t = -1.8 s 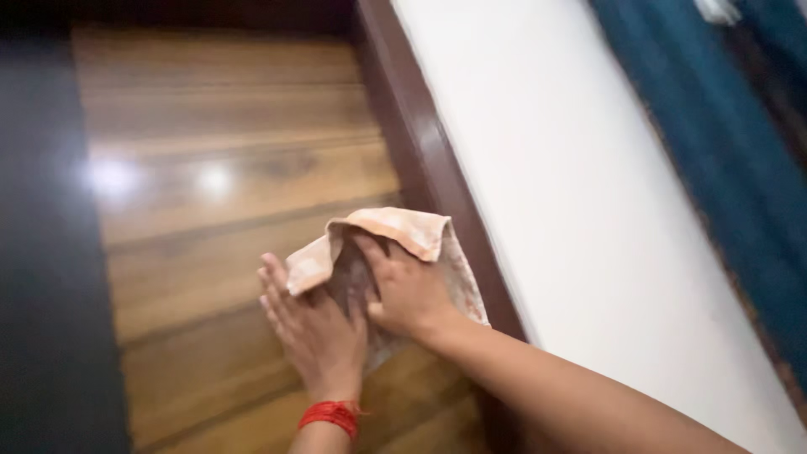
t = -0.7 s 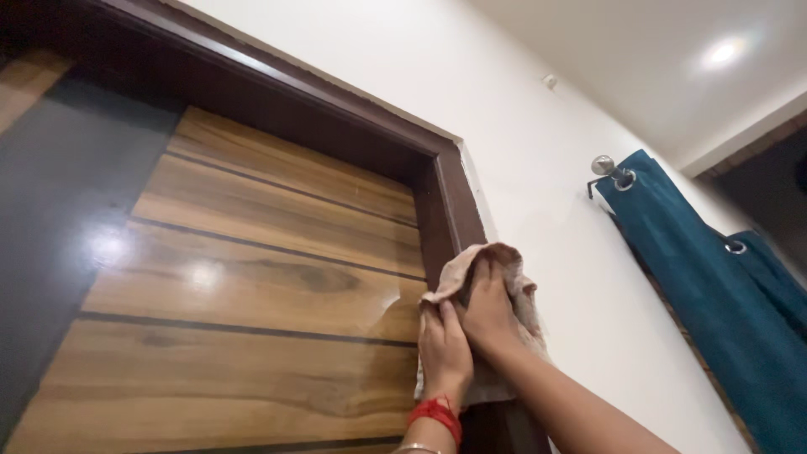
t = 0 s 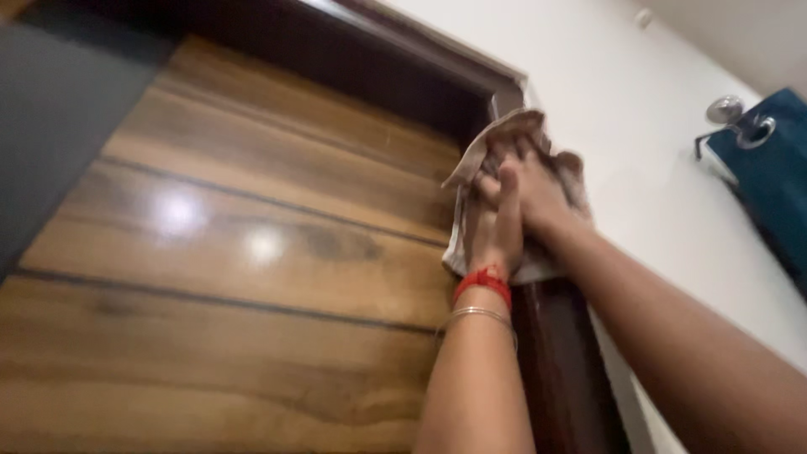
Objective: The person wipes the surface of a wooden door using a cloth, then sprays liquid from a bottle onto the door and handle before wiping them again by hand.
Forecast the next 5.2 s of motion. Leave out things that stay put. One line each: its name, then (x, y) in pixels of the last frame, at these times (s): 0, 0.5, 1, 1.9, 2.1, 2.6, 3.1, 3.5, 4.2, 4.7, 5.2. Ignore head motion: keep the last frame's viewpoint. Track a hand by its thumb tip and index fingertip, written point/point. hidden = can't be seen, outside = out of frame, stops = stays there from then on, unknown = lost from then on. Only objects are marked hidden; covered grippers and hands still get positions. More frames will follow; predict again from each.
beige and peach patterned cloth: (517, 195) (523, 188) (521, 236) (511, 281) (517, 319) (509, 371) (527, 391) (523, 397) (516, 434) outside outside
left hand: (510, 171)/(480, 165) (515, 164)/(474, 165) (507, 223)/(476, 202) (499, 276)/(480, 243) (506, 313)/(485, 280) (496, 369)/(474, 332) (510, 407)/(489, 361) (500, 417)/(483, 370) (495, 450)/(472, 399) outside/(483, 451) outside
right hand: (481, 181)/(504, 156) (476, 172)/(500, 127) (486, 220)/(503, 179) (482, 265)/(493, 223) (487, 293)/(499, 254) (478, 344)/(487, 297) (486, 363)/(505, 316) (482, 370)/(500, 320) (477, 405)/(490, 355) outside/(498, 398) outside/(500, 428)

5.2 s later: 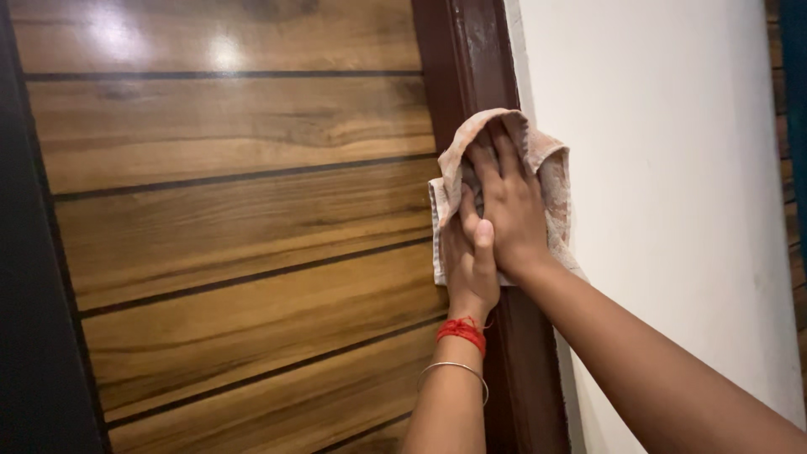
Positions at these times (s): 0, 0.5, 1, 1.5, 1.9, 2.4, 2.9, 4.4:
beige and peach patterned cloth: (501, 201) (506, 212) (508, 235) (506, 265) (520, 296) (524, 352) (534, 449) outside
left hand: (486, 223)/(464, 187) (491, 239)/(468, 200) (496, 262)/(466, 218) (498, 292)/(471, 251) (513, 326)/(487, 277) (520, 386)/(489, 336) outside/(498, 445) outside
right hand: (465, 189)/(473, 137) (470, 202)/(478, 153) (471, 227)/(486, 172) (473, 260)/(484, 211) (483, 291)/(497, 242) (489, 347)/(506, 296) outside/(514, 408) outside

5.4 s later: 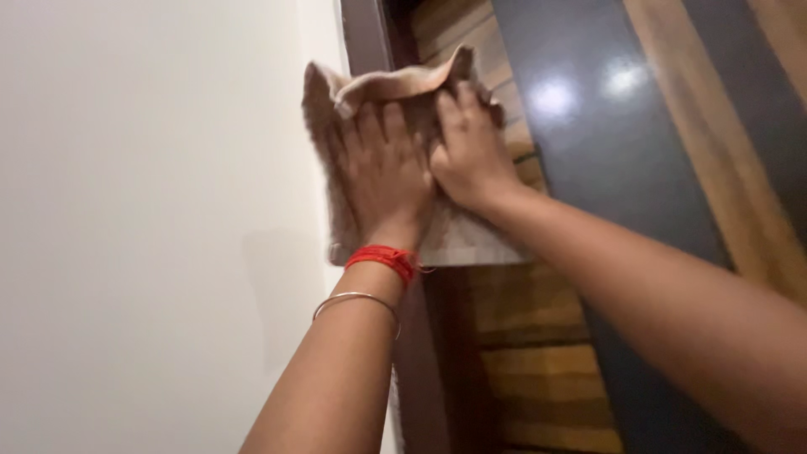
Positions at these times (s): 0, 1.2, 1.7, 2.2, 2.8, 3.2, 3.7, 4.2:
beige and peach patterned cloth: (416, 158) outside outside outside outside outside outside outside
left hand: (421, 130)/(386, 95) outside outside outside outside outside outside outside
right hand: (436, 132)/(445, 90) outside outside outside outside outside stops

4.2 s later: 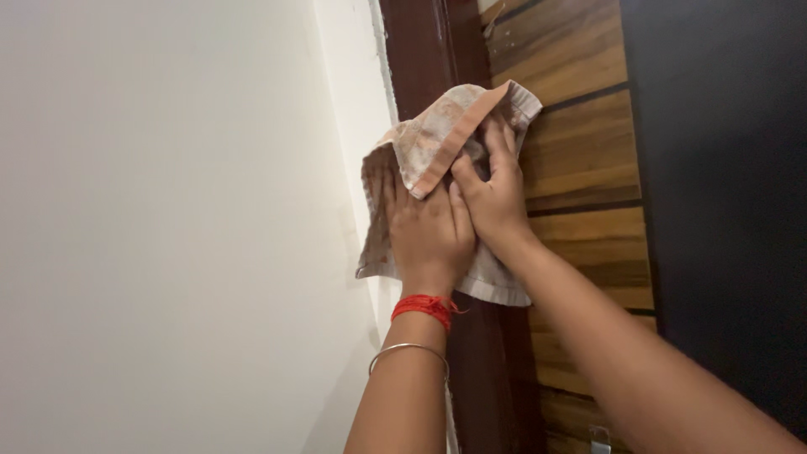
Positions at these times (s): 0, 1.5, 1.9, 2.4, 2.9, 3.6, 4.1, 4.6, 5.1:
beige and peach patterned cloth: (445, 189) (455, 218) (454, 238) (457, 258) (467, 280) (488, 385) outside (608, 422) (591, 436)
left hand: (456, 184)/(433, 145) (463, 225)/(443, 187) (463, 248)/(443, 210) (463, 269)/(447, 232) (475, 294)/(457, 258) (494, 404)/(480, 366) outside (619, 397)/(586, 374) (597, 421)/(594, 414)
right hand: (456, 155)/(480, 103) (461, 196)/(491, 146) (461, 225)/(494, 173) (463, 247)/(491, 197) (472, 273)/(500, 221) (487, 386)/(525, 338) outside (622, 384)/(629, 359) (605, 427)/(608, 398)

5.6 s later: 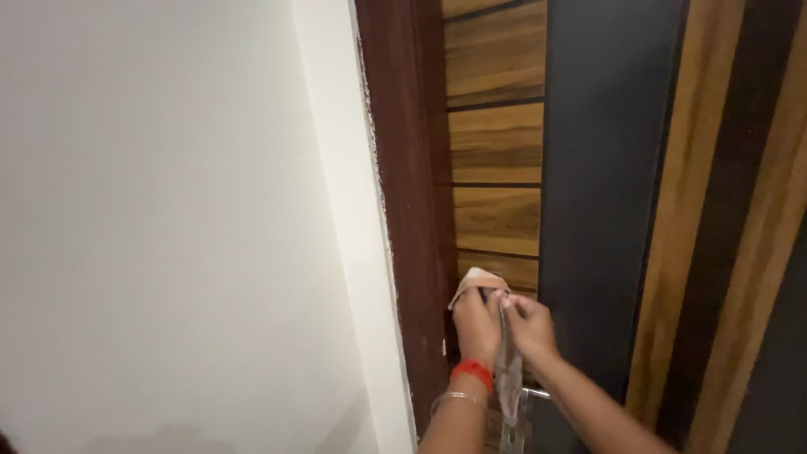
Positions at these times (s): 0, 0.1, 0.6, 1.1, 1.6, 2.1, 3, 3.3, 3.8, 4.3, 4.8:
beige and peach patterned cloth: (496, 318) (493, 322) (494, 314) (388, 57) (395, 163) (415, 231) (432, 345) (453, 337) outside outside outside
left hand: (498, 291)/(488, 289) (496, 302)/(490, 302) (503, 285)/(491, 271) (405, 8)/outside (403, 164)/(377, 127) (424, 245)/(409, 204) (444, 361)/(428, 333) (490, 328)/(458, 303) outside outside (737, 377)/(733, 371)
right hand: (507, 297)/(501, 304) (505, 314)/(503, 308) (511, 296)/(511, 289) (413, 3)/outside (407, 131)/(427, 96) (431, 217)/(437, 192) (435, 339)/(453, 308) (503, 323)/(514, 297) outside outside outside

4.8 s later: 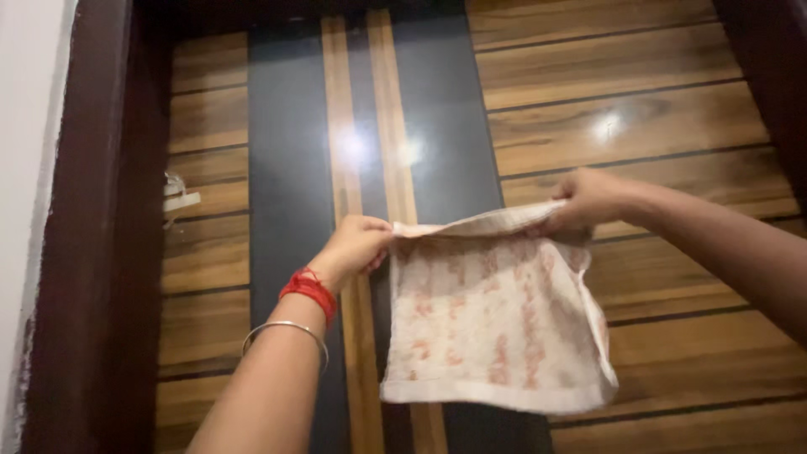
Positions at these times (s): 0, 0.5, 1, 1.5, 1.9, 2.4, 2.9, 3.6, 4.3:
beige and peach patterned cloth: (497, 313) (474, 219) (477, 208) (406, 208) (322, 255) (360, 290) (443, 265) (555, 342) (407, 375)
left hand: (403, 241)/(404, 245) (440, 183)/(412, 152) (475, 216)/(442, 171) (399, 217)/(361, 176) (323, 277)/(269, 243) (362, 296)/(300, 265) (439, 270)/(412, 223) (548, 347)/(547, 295) (397, 387)/(366, 337)
right hand: (539, 236)/(558, 234) (506, 149)/(521, 141) (460, 199)/(456, 163) (384, 197)/(390, 156) (289, 256)/(290, 208) (349, 301)/(322, 266) (440, 263)/(427, 226) (548, 347)/(573, 302) (407, 379)/(420, 327)

